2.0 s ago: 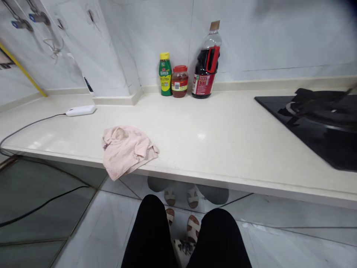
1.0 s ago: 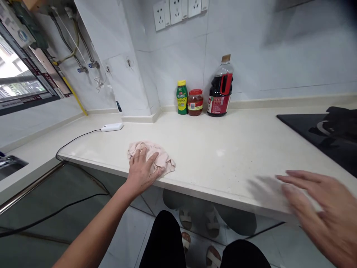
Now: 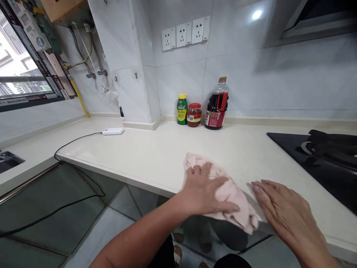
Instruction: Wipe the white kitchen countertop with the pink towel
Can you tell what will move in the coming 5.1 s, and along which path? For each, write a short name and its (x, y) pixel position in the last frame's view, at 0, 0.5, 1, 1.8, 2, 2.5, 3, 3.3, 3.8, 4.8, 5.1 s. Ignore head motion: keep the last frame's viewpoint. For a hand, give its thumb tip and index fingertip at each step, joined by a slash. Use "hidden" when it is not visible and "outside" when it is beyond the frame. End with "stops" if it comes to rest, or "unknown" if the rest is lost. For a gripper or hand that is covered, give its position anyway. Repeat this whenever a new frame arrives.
pink towel: (219, 192) (160, 177) (147, 165) (157, 181) (128, 168) (178, 185) (201, 194) (170, 179) (193, 171) (163, 179) (190, 165)
left hand: (237, 210)/(224, 177) (162, 179)/(159, 167) (158, 163)/(151, 155) (161, 184)/(157, 169) (131, 165)/(127, 160) (189, 193)/(180, 176) (189, 192)/(187, 172) (154, 162)/(155, 160) (156, 165)/(156, 161) (155, 163)/(156, 157) (159, 167)/(157, 158)
right hand: (257, 194)/(251, 186) (256, 197)/(252, 187) (256, 196)/(252, 184) (259, 197)/(254, 186) (257, 197)/(253, 185) (258, 194)/(253, 183) (203, 193)/(203, 178) (158, 203)/(163, 169) (186, 163)/(184, 157) (146, 183)/(152, 163) (180, 160)/(185, 149)

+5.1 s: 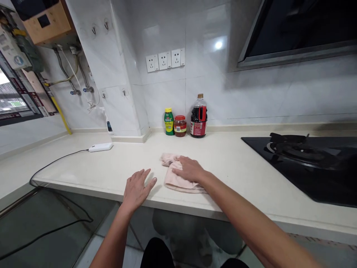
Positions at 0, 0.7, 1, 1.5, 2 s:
pink towel: (182, 174) (263, 191) (222, 193) (155, 193) (208, 201)
left hand: (153, 179)/(150, 171) (155, 181)/(152, 175) (155, 179)/(152, 173) (146, 175)/(149, 170) (152, 179)/(152, 173)
right hand: (173, 170)/(176, 159) (250, 180)/(258, 171) (210, 189)/(214, 173) (143, 204)/(138, 189) (220, 218)/(214, 201)

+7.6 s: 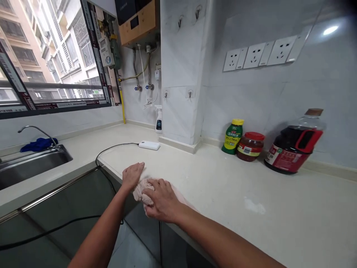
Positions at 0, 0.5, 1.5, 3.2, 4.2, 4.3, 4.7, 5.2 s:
pink towel: (156, 196) (209, 246) (185, 165) (308, 222) outside outside outside (205, 233)
left hand: (141, 165)/(144, 164) (148, 169)/(147, 168) (145, 169)/(145, 169) (187, 188)/(185, 184) (186, 185)/(183, 183) (187, 186)/(183, 183) (187, 186)/(184, 183) (183, 181)/(180, 181)
right hand: (147, 209)/(143, 195) outside/(195, 246) (178, 162)/(180, 154) (286, 215)/(287, 204) outside outside outside (191, 242)/(182, 228)

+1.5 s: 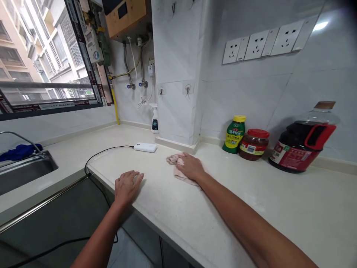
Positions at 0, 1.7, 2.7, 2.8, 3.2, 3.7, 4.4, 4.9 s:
pink towel: (185, 168) (332, 233) hidden hidden outside (215, 256) hidden hidden
left hand: (141, 176)/(141, 175) (189, 198)/(187, 191) (189, 195)/(185, 191) (189, 195)/(185, 191) (190, 195)/(185, 191) (185, 191)/(181, 188) (189, 194)/(182, 190) (191, 195)/(183, 190)
right hand: (177, 166)/(179, 157) (305, 225)/(303, 211) outside unknown

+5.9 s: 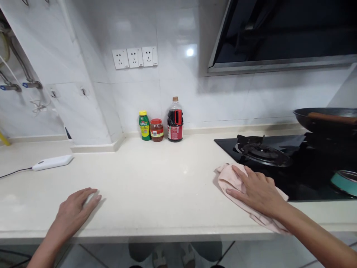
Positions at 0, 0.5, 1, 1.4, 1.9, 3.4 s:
pink towel: (250, 194) (216, 152) (182, 153) (125, 182) (213, 158) (293, 202)
left hand: (97, 197)/(97, 193) (99, 200)/(97, 194) (98, 200)/(97, 194) (95, 197)/(95, 194) (94, 196)/(93, 194) (155, 205)/(153, 195)
right hand: (227, 185)/(233, 166) (204, 148)/(210, 142) (168, 150)/(175, 143) (119, 186)/(112, 174) (206, 155)/(205, 149) (287, 190)/(284, 177)

